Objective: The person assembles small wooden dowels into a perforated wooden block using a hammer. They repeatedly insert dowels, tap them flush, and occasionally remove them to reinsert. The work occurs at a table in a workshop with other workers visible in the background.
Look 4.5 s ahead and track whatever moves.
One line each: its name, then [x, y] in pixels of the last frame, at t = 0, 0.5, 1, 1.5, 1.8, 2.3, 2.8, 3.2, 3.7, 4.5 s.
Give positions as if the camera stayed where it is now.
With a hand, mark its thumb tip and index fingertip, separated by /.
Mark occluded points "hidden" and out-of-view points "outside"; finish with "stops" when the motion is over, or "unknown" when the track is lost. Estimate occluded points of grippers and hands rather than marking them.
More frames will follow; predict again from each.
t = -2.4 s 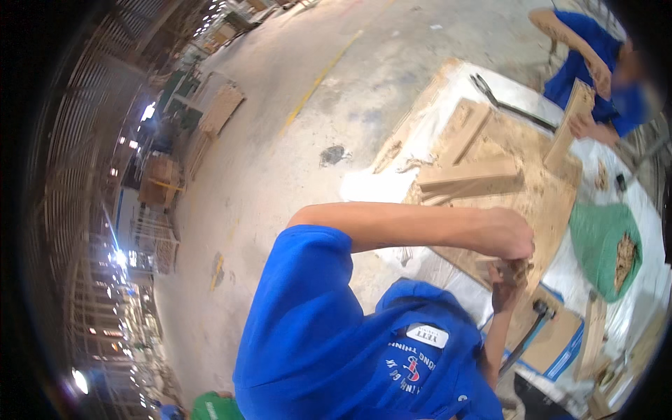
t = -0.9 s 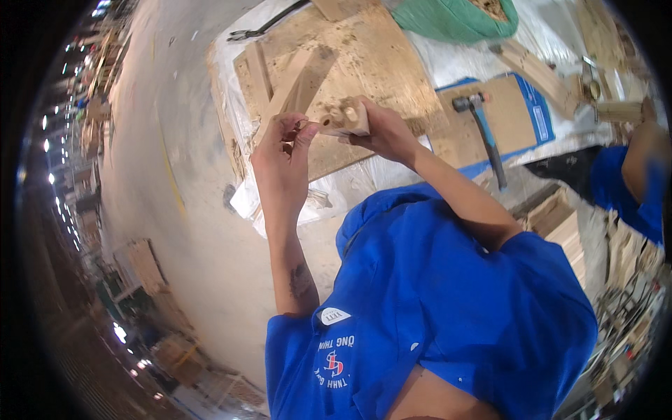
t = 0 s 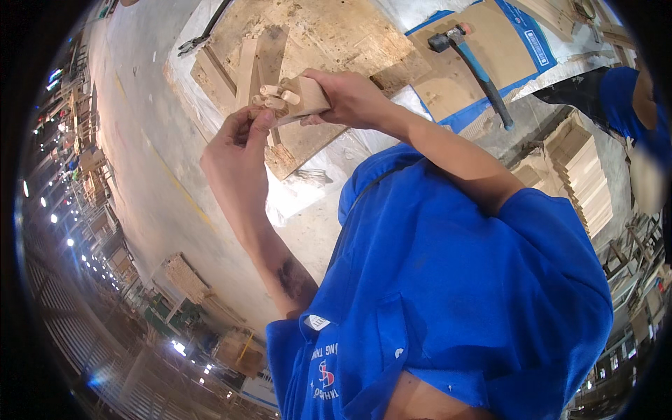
bundle of wooden slats with dowel holes: [299, 99] [294, 96] [296, 98] [302, 103] [296, 113] [312, 106] [311, 99] [320, 101] [315, 101] [324, 93]
blue-handled mallet: [476, 69] [476, 69] [476, 69] [476, 69] [471, 58] [412, 46] [400, 90] [418, 101] [347, 80] [338, 70]
left hand: [269, 110]/[255, 112] [272, 109]/[252, 115] [334, 102]/[269, 89] [328, 84]/[274, 99] [333, 93]/[277, 106] [344, 90]/[281, 101] [346, 86]/[282, 96] [346, 88]/[283, 94] [347, 91]/[292, 90] [284, 110]/[274, 84]
right hand: [306, 124]/[299, 87] [305, 123]/[300, 88] [309, 121]/[299, 86] [339, 110]/[328, 76] [468, 68]/[483, 54] [413, 69]/[424, 71] [410, 135]/[429, 112] [413, 144]/[421, 120] [345, 122]/[333, 56] [341, 107]/[315, 66]

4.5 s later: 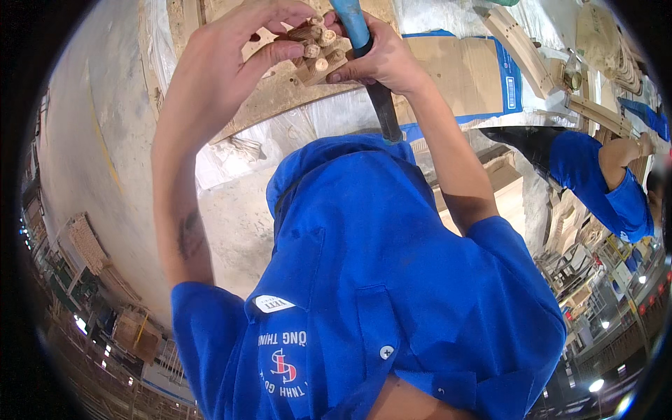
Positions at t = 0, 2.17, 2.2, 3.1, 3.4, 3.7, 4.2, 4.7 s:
bundle of wooden slats with dowel holes: [318, 57] [296, 45] [300, 45] [283, 56] [276, 56] [315, 43] [324, 36] [287, 55]
blue-handled mallet: [360, 37] [366, 19] [366, 18] [344, 17] [321, 13] [326, 14] [324, 10] [335, 14]
left hand: [290, 50]/[292, 18] [276, 46]/[266, 1] [280, 41]/outside [253, 38]/[256, 24] [249, 46]/[254, 25] [273, 41]/[274, 20] [273, 37]/[264, 31] [253, 48]/[260, 29]
right hand: [329, 78]/[323, 25] [315, 72]/[319, 19] [316, 71]/[320, 19] [300, 80]/[303, 28] [296, 78]/[300, 28] [313, 66]/[316, 20] [324, 60]/[320, 16] [298, 80]/[301, 26]

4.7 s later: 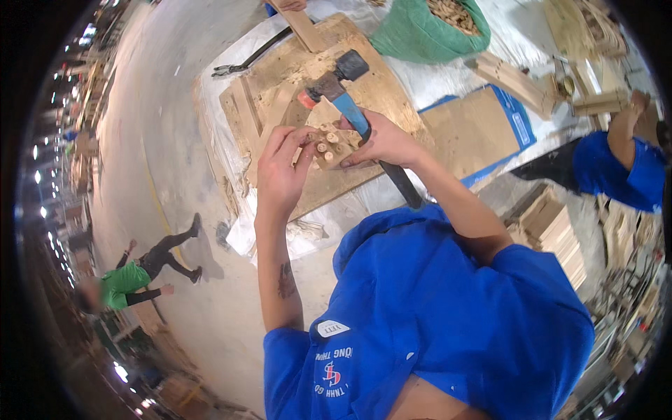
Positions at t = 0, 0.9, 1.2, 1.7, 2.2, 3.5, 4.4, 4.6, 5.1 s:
bundle of wooden slats with dowel holes: [334, 149] [343, 139] [340, 134] [340, 135] [343, 134] [343, 143] [326, 140] [339, 140] [337, 137]
blue-handled mallet: [357, 119] [361, 115] [362, 113] [411, 73] [397, 77] [369, 67] [399, 137] [452, 145] [414, 128]
left hand: [310, 147]/[312, 133] [322, 150]/[310, 126] [362, 155]/[319, 115] [365, 142]/[328, 120] [368, 142]/[331, 119] [372, 146]/[329, 127] [363, 145]/[319, 128] [368, 144]/[324, 125] [368, 141]/[323, 124]
right hand: [345, 167]/[339, 125] [350, 160]/[347, 120] [352, 155]/[347, 118] [386, 104]/[396, 94] [373, 120]/[391, 87] [373, 119]/[383, 89] [395, 169]/[400, 144] [401, 164]/[405, 140] [400, 158]/[407, 137]

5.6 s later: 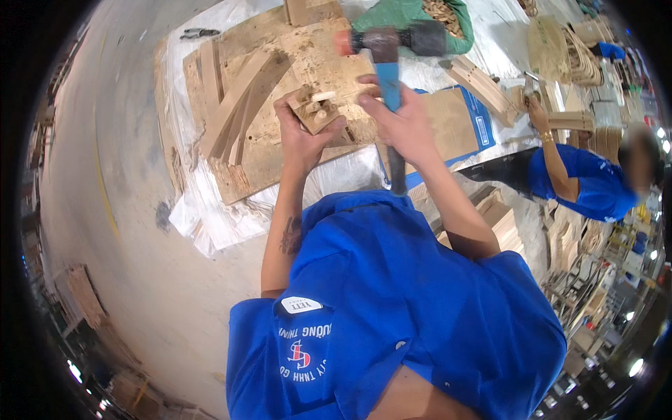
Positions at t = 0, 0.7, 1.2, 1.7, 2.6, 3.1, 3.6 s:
bundle of wooden slats with dowel holes: [316, 111] [311, 114] [309, 114] [307, 119] stops
blue-handled mallet: [390, 94] [371, 84] [359, 92] [363, 109] [369, 113] [386, 138] [386, 138]
small wooden dowel: [323, 96] [343, 94] [330, 103] hidden hidden [339, 76] [322, 97]
left hand: [347, 119]/[303, 92] [341, 121]/[299, 96] [339, 119]/[296, 94] [330, 119]/[286, 93] [324, 117]/[278, 91] [326, 123]/[284, 99] [330, 123]/[291, 98]
right hand: [362, 101]/[365, 87] [348, 99]/[352, 90] [343, 115]/[344, 102] [350, 111]/[357, 113] [349, 116]/[349, 113] [336, 82]/[336, 80] [332, 102]/[324, 92]

